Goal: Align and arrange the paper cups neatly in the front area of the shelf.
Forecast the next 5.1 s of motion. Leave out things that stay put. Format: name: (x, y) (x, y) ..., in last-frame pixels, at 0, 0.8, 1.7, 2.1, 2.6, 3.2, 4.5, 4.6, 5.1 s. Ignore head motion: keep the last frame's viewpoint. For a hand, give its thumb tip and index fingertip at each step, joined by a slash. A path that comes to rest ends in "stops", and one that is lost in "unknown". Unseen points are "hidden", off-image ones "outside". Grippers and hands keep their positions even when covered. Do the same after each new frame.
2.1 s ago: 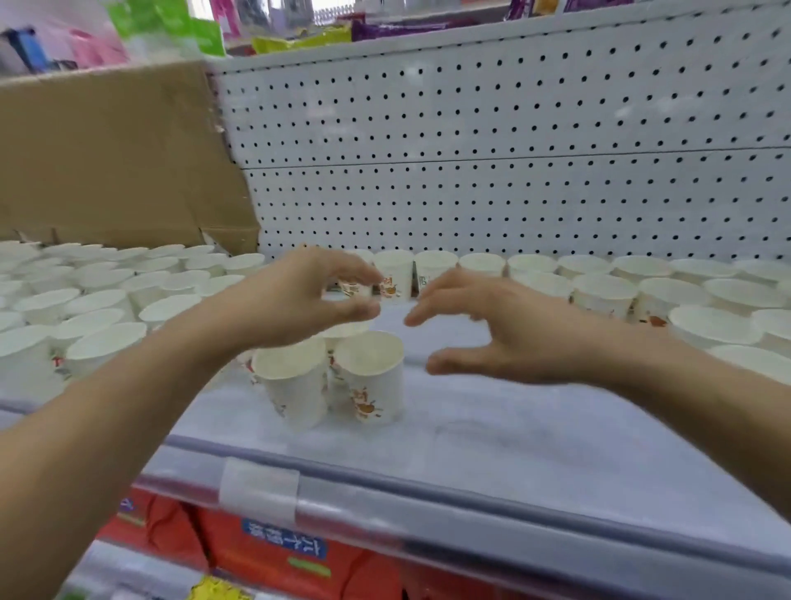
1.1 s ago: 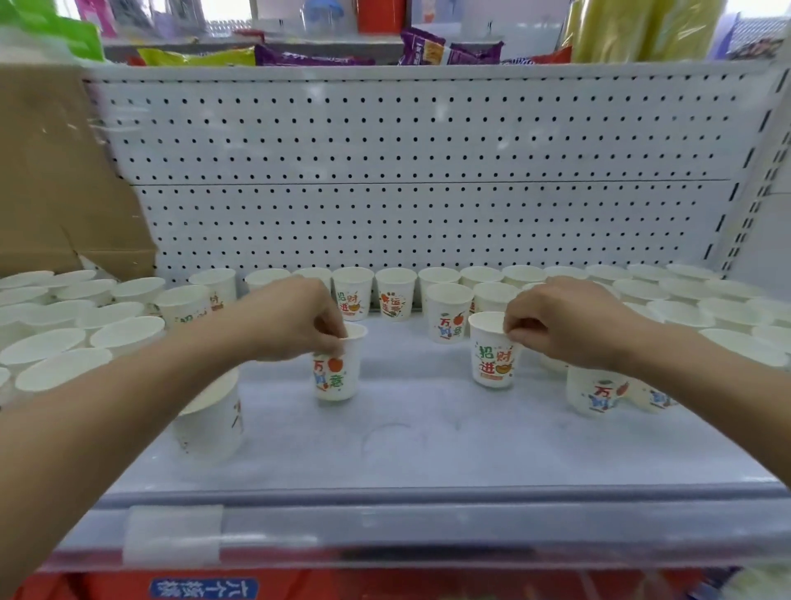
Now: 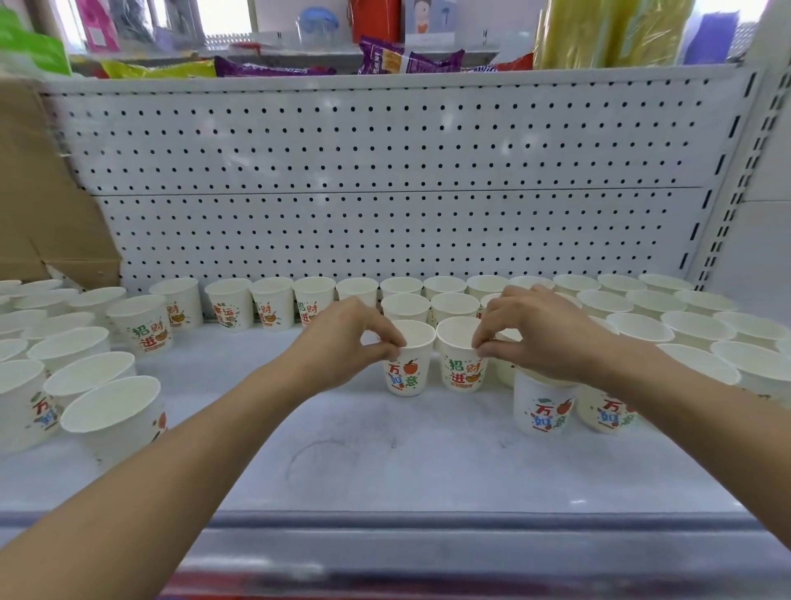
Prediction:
white paper cup with red and orange print: (120, 424) (120, 424) (119, 431) (331, 418) (397, 421) (475, 389) (471, 403) stops
white paper cup with red and blue characters: (89, 381) (89, 381) (94, 396) (208, 405) (336, 404) (401, 390) (413, 385) stops
left hand: (397, 348)/(406, 344) (410, 341)/(416, 332) (55, 418)/(85, 385) (198, 393)/(211, 390) (327, 410)/(338, 381) (397, 386)/(405, 381) (389, 392)/(396, 351) (337, 394)/(348, 350) (44, 328)/(61, 330)
right hand: (472, 345)/(472, 346) (470, 337)/(466, 336) (129, 438)/(131, 410) (294, 398)/(332, 411) (448, 413)/(418, 382) (483, 382)/(480, 379) (426, 384)/(407, 369) (379, 377)/(362, 360) (155, 322)/(141, 313)

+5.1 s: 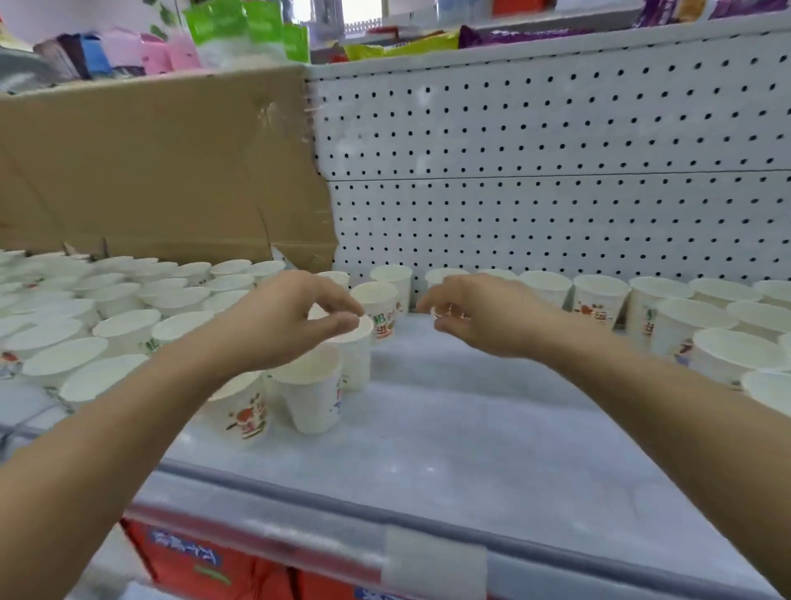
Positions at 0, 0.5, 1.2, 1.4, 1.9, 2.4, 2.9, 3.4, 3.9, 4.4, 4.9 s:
white paper cup with green and red characters: (376, 309) (385, 292) (609, 349) (617, 347) (621, 334) (623, 329) (623, 325) stops
white paper cup with green and red characters: (350, 351) (359, 351) (534, 355) (544, 346) (557, 335) (566, 325) (561, 315) stops
white paper cup with red and blue characters: (310, 388) (310, 388) (310, 388) (310, 388) (310, 388) (310, 388) (310, 388) (310, 388) (443, 397) (497, 411) (619, 384)
white paper cup with red and orange print: (237, 406) (237, 406) (237, 406) (237, 406) (237, 406) (237, 406) (237, 406) (237, 406) (339, 409) (423, 404) (544, 382)
left hand: (359, 316)/(367, 319) (372, 338)/(369, 342) (515, 347)/(531, 345) (540, 338)/(545, 335) (557, 330)/(560, 322) (565, 319)/(573, 313) (544, 335)/(540, 277) (230, 410)/(224, 376) (340, 413)/(329, 416) (442, 399)/(431, 359) (550, 369)/(554, 368)
right hand: (434, 315)/(413, 303) (402, 290)/(405, 299) (629, 318)/(621, 323) (635, 320)/(634, 324) (639, 326)/(631, 325) (640, 313)/(628, 314) (556, 328)/(532, 280) (304, 410)/(294, 356) (425, 401)/(449, 397) (467, 402)/(466, 379) (638, 401)/(630, 366)

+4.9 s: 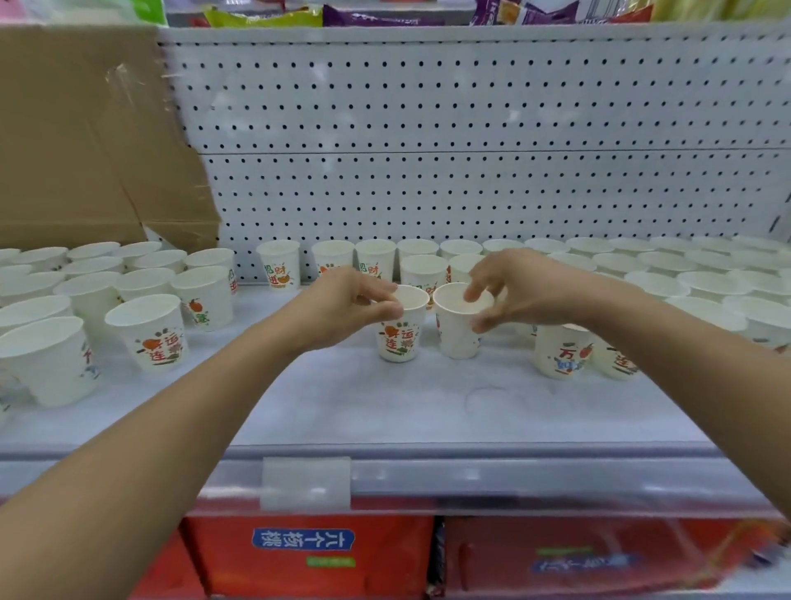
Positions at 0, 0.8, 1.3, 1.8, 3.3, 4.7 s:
white paper cup with red and blue characters: (461, 320) (473, 313) (483, 310) (484, 308) hidden (486, 298)
white paper cup with red and orange print: (399, 323) (417, 313) (428, 311) (435, 308) (429, 299) (429, 299)
white paper cup with red and blue characters: (205, 297) (205, 297) (205, 297) (205, 297) (332, 297) (371, 283)
white paper cup with red and orange print: (150, 332) (150, 332) (150, 332) (150, 332) (255, 316) (328, 284)
left hand: (402, 311)/(407, 311) (411, 302)/(417, 300) (426, 303)/(427, 300) (431, 302)/(433, 300) (232, 304)/(239, 310) (308, 267)/(312, 259)
right hand: (467, 328)/(464, 303) (491, 310)/(484, 307) (489, 310)/(485, 301) (504, 298)/(494, 299) (329, 281)/(329, 284) (344, 253)/(342, 247)

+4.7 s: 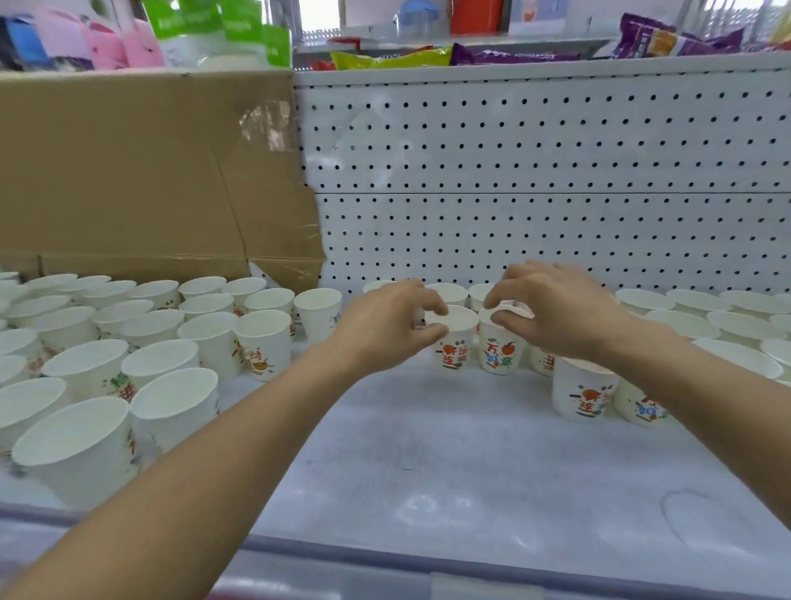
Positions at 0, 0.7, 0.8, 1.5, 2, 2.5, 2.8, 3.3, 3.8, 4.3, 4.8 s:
white paper cup with green and red characters: (265, 343) (256, 347) (259, 351) (585, 460) (604, 445) (622, 434) (621, 429) (610, 416) stops
white paper cup with green and red characters: (319, 314) (316, 322) (321, 330) (690, 470) (713, 457) (717, 448) stops
white paper cup with red and blue characters: (177, 408) (177, 408) (177, 408) (177, 408) (177, 408) (177, 408) (177, 408) (177, 408) (177, 408) (177, 408) (168, 426)
left hand: (448, 323)/(447, 313) (248, 336)/(254, 338) (262, 338)/(265, 341) (607, 459)/(603, 449) (610, 447)/(611, 432) (652, 442)/(646, 428) (665, 436)/(662, 428) (647, 417)/(607, 363) (648, 419)/(609, 369) (311, 514)/(281, 435) (77, 475)/(23, 398)
right hand: (488, 309)/(480, 300) (327, 308)/(326, 315) (326, 316)/(328, 322) (741, 478)/(708, 464) (757, 460)/(746, 453) (769, 452)/(762, 444) (760, 444)/(751, 436) outside/(773, 399) (770, 432)/(753, 409) (428, 479)/(413, 401) (124, 438)/(185, 344)

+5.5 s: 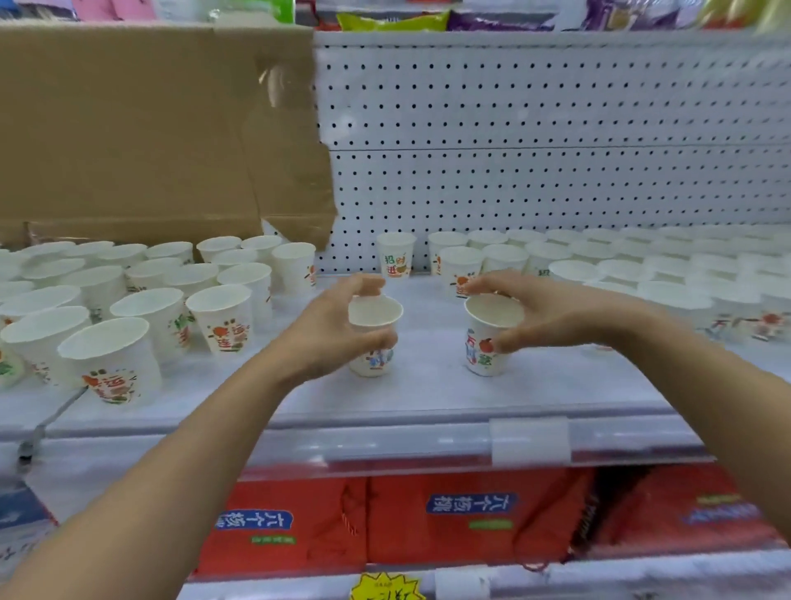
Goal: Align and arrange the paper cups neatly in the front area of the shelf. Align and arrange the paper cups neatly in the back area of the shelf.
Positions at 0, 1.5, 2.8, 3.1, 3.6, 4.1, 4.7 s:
white paper cup with red and blue characters: (373, 335) (429, 312) (454, 302) (454, 302) (498, 291) stops
white paper cup with red and blue characters: (491, 334) (511, 301) (523, 294) (521, 295) (520, 286) stops
white paper cup with red and orange print: (114, 361) (114, 361) (114, 361) (114, 361) (114, 361) (115, 363) (162, 355)
left hand: (398, 334)/(389, 279) (477, 302)/(451, 263) (503, 288)/(467, 255) (505, 280)/(466, 250) (298, 307)/(274, 265) (118, 357)/(73, 307) (166, 344)/(135, 306)
right hand: (487, 346)/(463, 286) (511, 293)/(495, 266) (518, 285)/(523, 253) (518, 277)/(521, 246) (357, 297)/(346, 268) (173, 307)/(221, 256) (199, 313)/(226, 274)

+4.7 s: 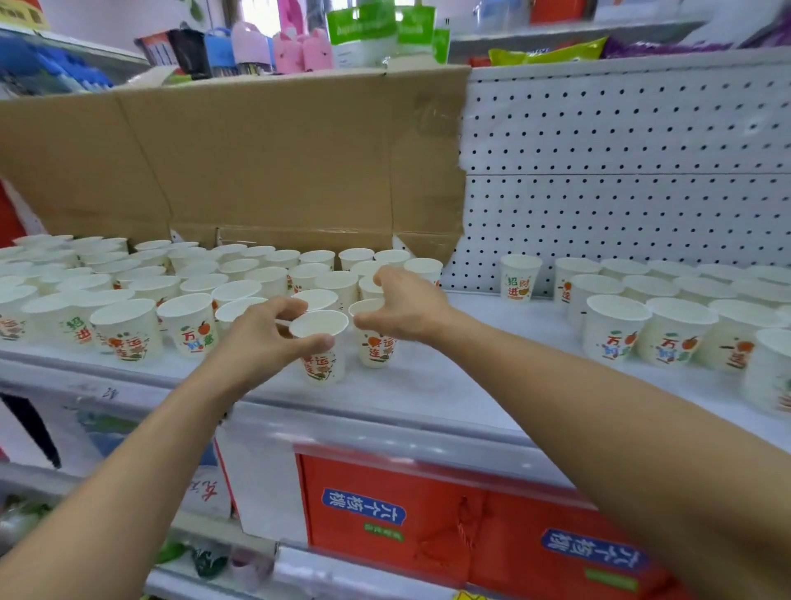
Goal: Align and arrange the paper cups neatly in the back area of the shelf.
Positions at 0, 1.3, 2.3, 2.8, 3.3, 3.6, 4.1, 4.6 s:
white paper cup with red and orange print: (320, 346) (645, 366) (657, 364) (656, 360) hidden hidden hidden hidden
white paper cup with red and orange print: (374, 332) (733, 377) (750, 373) (737, 368) hidden hidden hidden hidden
white paper cup with red and orange print: (423, 273) (423, 273) (423, 273) (423, 273) (419, 277) (436, 279) (473, 278) (482, 277)
white paper cup with red print: (393, 259) (393, 259) (393, 259) (393, 259) (393, 259) (393, 263) (397, 269) (424, 273)
left hand: (334, 337)/(308, 303) (700, 355)/(628, 331) (706, 345)/(630, 305) (546, 318)/(520, 294) (386, 243)/(382, 233) (393, 259)/(384, 250) (401, 266)/(396, 264) (443, 263)/(433, 261)
right hand: (358, 315)/(377, 283) (697, 353)/(703, 292) (721, 351)/(707, 294) (590, 282)/(582, 269) (409, 269)/(419, 239) (415, 272)/(429, 249) (451, 261)/(473, 252) (458, 254)/(493, 253)

